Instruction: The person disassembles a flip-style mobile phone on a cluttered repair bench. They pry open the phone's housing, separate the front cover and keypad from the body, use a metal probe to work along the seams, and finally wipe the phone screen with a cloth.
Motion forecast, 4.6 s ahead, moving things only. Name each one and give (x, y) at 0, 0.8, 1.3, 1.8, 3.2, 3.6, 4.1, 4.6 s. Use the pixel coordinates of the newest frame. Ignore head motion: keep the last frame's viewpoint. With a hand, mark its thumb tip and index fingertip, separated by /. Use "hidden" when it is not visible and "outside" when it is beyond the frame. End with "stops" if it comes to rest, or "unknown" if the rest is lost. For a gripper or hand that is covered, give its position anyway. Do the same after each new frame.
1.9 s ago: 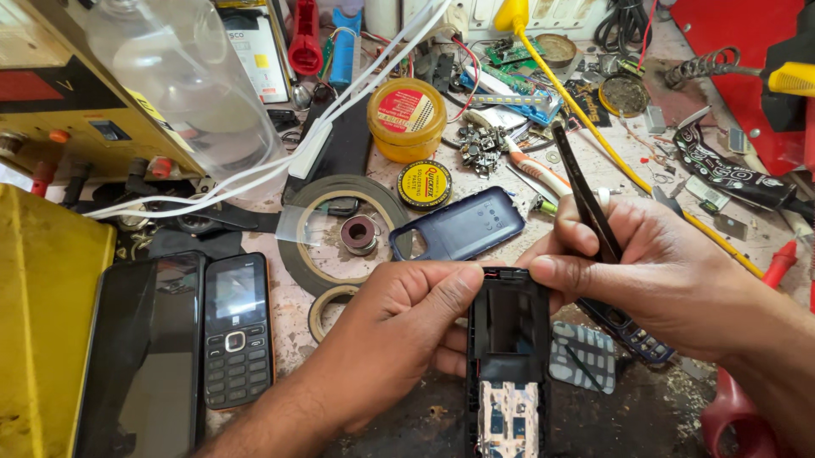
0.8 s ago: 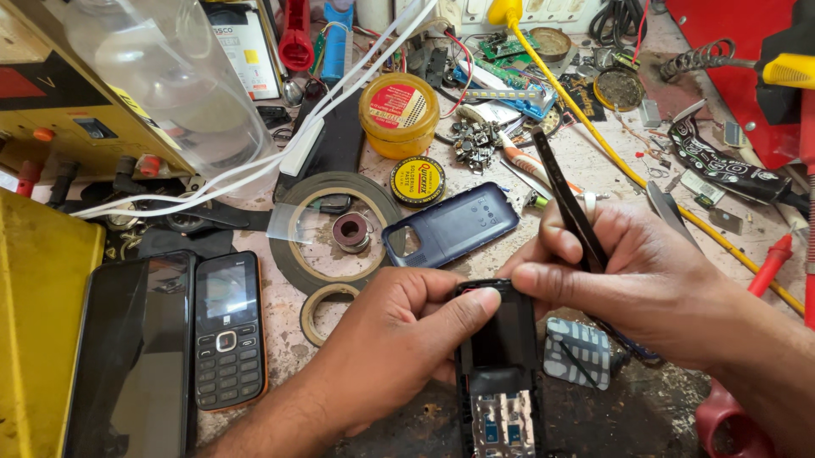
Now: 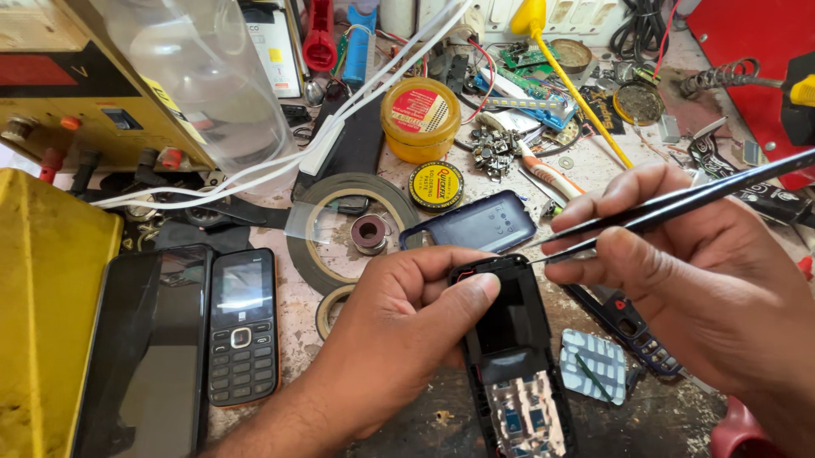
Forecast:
black opened phone body: (513, 360) (506, 362) (506, 361) (507, 362) (523, 355) (522, 352) (524, 358) (461, 391)
long dark metal tweezers: (675, 207) (663, 211) (665, 211) (666, 210) (669, 240) (673, 235) (678, 233) (705, 197)
left hand: (488, 283)/(514, 280) (492, 300)/(516, 279) (492, 299)/(516, 278) (493, 300)/(516, 279) (480, 291)/(519, 255) (477, 289)/(517, 255) (487, 293)/(515, 252) (499, 320)/(503, 313)
right hand: (620, 236)/(610, 213) (607, 246)/(604, 224) (610, 244)/(601, 225) (608, 249)/(608, 225) (595, 270)/(604, 243) (607, 261)/(618, 241) (618, 262)/(620, 233) (641, 212)/(608, 213)

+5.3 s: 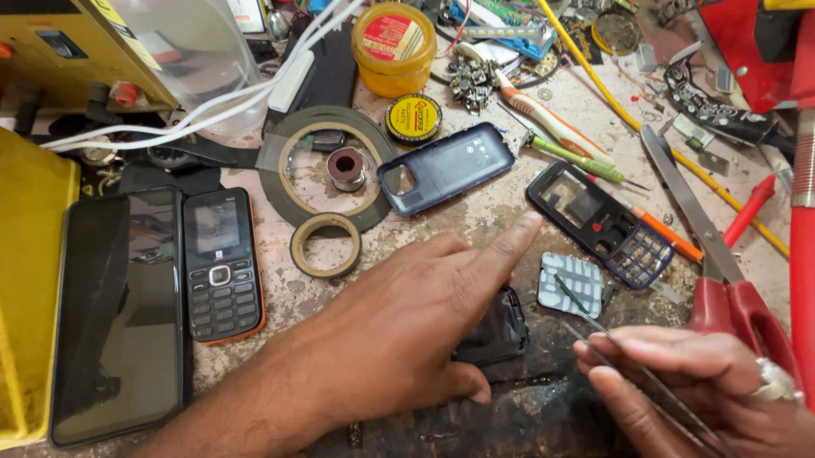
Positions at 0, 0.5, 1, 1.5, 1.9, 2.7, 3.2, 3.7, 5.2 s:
long dark metal tweezers: (647, 388) (599, 425) (588, 427) (591, 421) (594, 421) (612, 414) (620, 414) (607, 421) (599, 423)
left hand: (490, 404)/(527, 207) (472, 375)/(524, 207) (476, 388)/(519, 210) (501, 350)/(514, 223) (502, 349)/(513, 225) (490, 307)/(512, 230) (485, 296)/(514, 259) (487, 290)/(514, 259) (484, 317)/(506, 315)
right hand: (605, 374)/(636, 344) (576, 432)/(561, 389) (568, 434)/(551, 382) (559, 423)/(551, 378) (557, 416)/(552, 375) (585, 435)/(577, 390) (585, 404)/(588, 372) (566, 425)/(575, 383) (565, 433)/(554, 385)

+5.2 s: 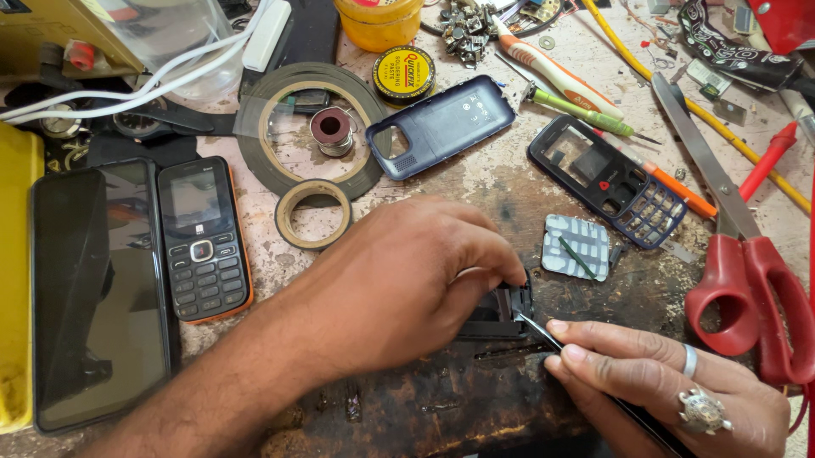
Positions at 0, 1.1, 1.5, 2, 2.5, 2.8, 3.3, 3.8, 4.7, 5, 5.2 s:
long dark metal tweezers: (609, 388) (609, 391) (609, 389) (608, 388) (607, 389) (606, 390) (607, 398) (662, 374) (686, 348) (688, 337) (688, 338)
left hand: (485, 282)/(509, 280) (465, 261)/(500, 254) (468, 283)/(512, 271) (473, 295)/(514, 281) (509, 301)/(509, 290) (512, 304)/(507, 289) (513, 310)/(505, 292) (512, 320)/(510, 291) (518, 400)/(519, 309) (508, 420)/(519, 311) (491, 420)/(517, 311)
right hand: (573, 399)/(561, 351) (576, 401)/(565, 354) (579, 411)/(565, 355) (572, 401)/(565, 353) (570, 397)/(564, 349) (566, 388)/(565, 348) (566, 399)/(567, 360) (581, 356)/(599, 324) (594, 327)/(603, 302) stops

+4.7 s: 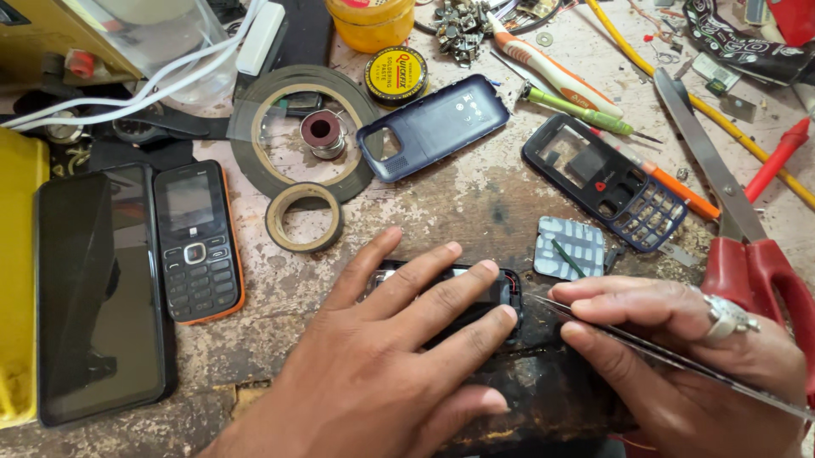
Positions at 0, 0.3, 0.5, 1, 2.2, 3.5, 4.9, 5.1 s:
long dark metal tweezers: (671, 358) (675, 346) (676, 347) (666, 278) (628, 262) (656, 250) (654, 251) (655, 257)
left hand: (496, 408)/(500, 315) (485, 427)/(500, 318) (469, 427)/(498, 317) (457, 429)/(500, 319) (461, 453)/(497, 339) (460, 449)/(497, 314) (456, 445)/(495, 315) (455, 442)/(495, 315)
right hand: (580, 333)/(589, 309) (585, 328)/(592, 309) (587, 331)/(590, 310) (578, 304)/(608, 266) (538, 319)/(548, 295) (553, 298)/(575, 261) (555, 301)/(572, 266) (551, 299)/(572, 267)

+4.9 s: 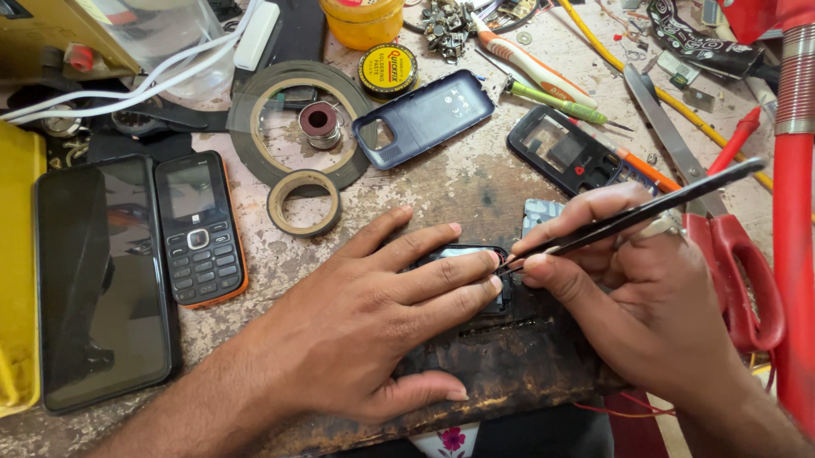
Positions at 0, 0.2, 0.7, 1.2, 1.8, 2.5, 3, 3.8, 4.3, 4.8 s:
long dark metal tweezers: (629, 218) (630, 224) (626, 210) (615, 216) (553, 221) (624, 255) (627, 254) (622, 211) (619, 217) (617, 218)
right hand: (543, 269)/(557, 237) (540, 268)/(557, 238) (539, 262)/(553, 232) (535, 267)/(545, 245) (516, 282)/(525, 259) (533, 293)/(541, 271) (537, 298)/(543, 272) (536, 257)/(543, 233) (536, 262)/(541, 243) (535, 261)/(539, 246)

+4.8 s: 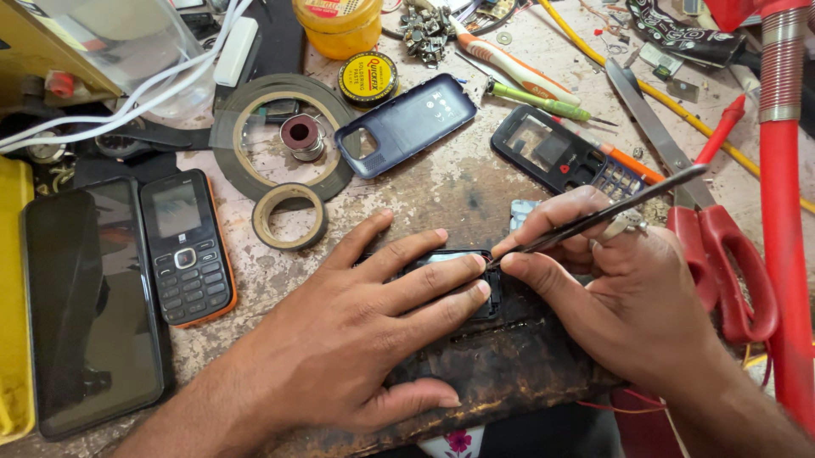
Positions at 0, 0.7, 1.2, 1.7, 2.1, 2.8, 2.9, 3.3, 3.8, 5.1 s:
long dark metal tweezers: (599, 218) (595, 224) (617, 260) (625, 264) (624, 271) (631, 278) (632, 267) (642, 238) (633, 230) (613, 211)
left hand: (452, 403)/(479, 287) (451, 405)/(478, 288) (451, 408)/(478, 286) (451, 405)/(478, 285) (451, 405)/(477, 285) (452, 403)/(478, 285) (453, 403)/(479, 282) (457, 414)/(459, 286) (461, 387)/(477, 281) (459, 391)/(479, 283)
right hand: (520, 264)/(524, 249) (521, 276)/(523, 261) (530, 300)/(542, 274) (531, 301)/(549, 276) (532, 305)/(548, 279) (530, 305)/(550, 281) (535, 301)/(553, 277) (544, 285)/(561, 252) (530, 272)/(546, 243) (530, 259)/(541, 231)

